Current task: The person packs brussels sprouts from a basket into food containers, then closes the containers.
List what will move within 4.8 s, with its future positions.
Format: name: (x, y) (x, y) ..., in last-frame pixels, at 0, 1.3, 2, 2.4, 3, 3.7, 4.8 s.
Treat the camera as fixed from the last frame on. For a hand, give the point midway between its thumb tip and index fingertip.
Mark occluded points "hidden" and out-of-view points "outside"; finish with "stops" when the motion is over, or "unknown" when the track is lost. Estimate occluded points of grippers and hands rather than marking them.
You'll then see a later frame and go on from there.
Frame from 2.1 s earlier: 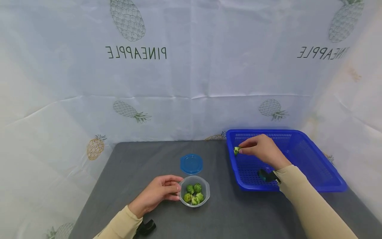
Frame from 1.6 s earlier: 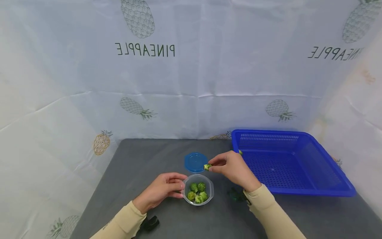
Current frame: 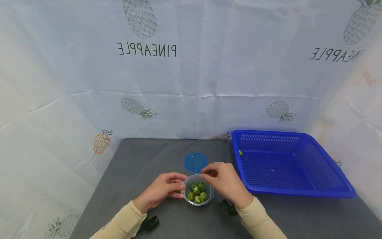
pale green brussels sprout: (241, 153) (241, 153) (241, 153) (240, 153) (251, 154) (209, 171) (190, 193)
right hand: (200, 177) (243, 153) (241, 154) (241, 154) (251, 156) (209, 174) (192, 184)

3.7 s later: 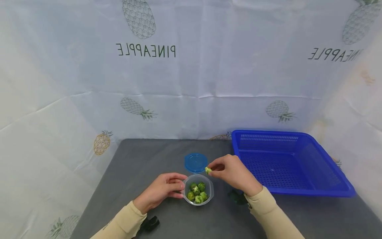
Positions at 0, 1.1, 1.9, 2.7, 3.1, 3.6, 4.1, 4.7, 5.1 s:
pale green brussels sprout: (208, 171) (190, 193) (188, 194) (188, 194) (188, 194) (188, 194) (188, 194) hidden hidden
blue plastic lid: (196, 163) (196, 163) (196, 163) (195, 163) (195, 157) (193, 158) (193, 171) (195, 183) (195, 186)
left hand: (186, 184) (184, 183) (182, 160) (183, 163) (183, 156) (180, 155) (180, 167) (183, 178) (183, 182)
right hand: (209, 174) (192, 184) (211, 154) unknown

